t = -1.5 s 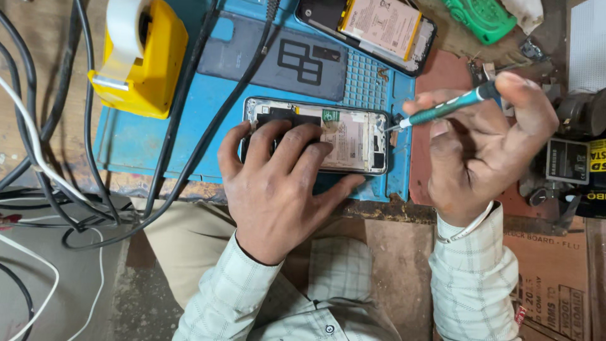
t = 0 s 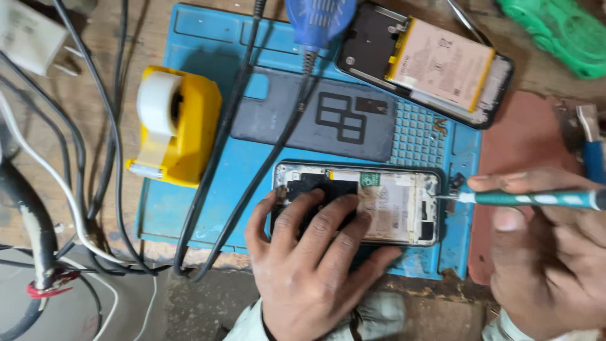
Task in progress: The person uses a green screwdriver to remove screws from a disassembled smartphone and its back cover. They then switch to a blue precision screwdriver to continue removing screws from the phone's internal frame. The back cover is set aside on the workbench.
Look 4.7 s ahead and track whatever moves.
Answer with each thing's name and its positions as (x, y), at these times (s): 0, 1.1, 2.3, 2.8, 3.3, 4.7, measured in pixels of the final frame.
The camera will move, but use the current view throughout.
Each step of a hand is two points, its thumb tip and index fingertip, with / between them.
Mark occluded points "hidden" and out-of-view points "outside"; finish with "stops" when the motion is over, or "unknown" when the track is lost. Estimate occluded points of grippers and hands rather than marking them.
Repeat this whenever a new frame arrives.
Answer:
green precision screwdriver: (526, 199) (565, 197) (557, 228) (553, 247) (563, 224) (557, 238)
left hand: (393, 248)/(362, 216) (409, 250)/(381, 220) (405, 248)/(375, 220) stops
right hand: (507, 219)/(523, 200) (512, 214)/outside (522, 228)/outside (506, 236)/outside (508, 229)/outside (524, 229)/(537, 217)

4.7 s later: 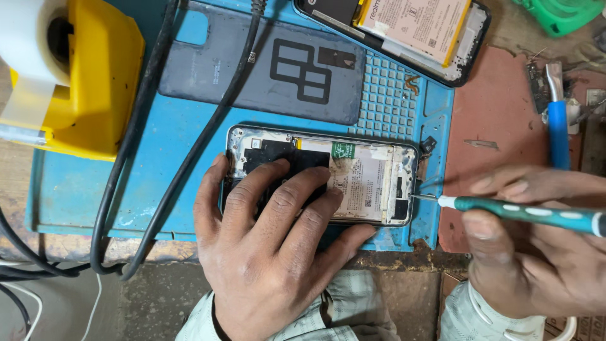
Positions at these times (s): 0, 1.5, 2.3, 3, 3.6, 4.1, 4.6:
green precision screwdriver: (523, 212) (525, 181) (524, 221) (517, 249) (511, 258) (513, 259) (516, 252)
right hand: (490, 204)/(502, 190) (505, 186)/(501, 184) (497, 211)/(499, 201) (473, 251)/(487, 220) (457, 245)/(480, 219) (477, 245)/(487, 227) (462, 251)/(478, 216)

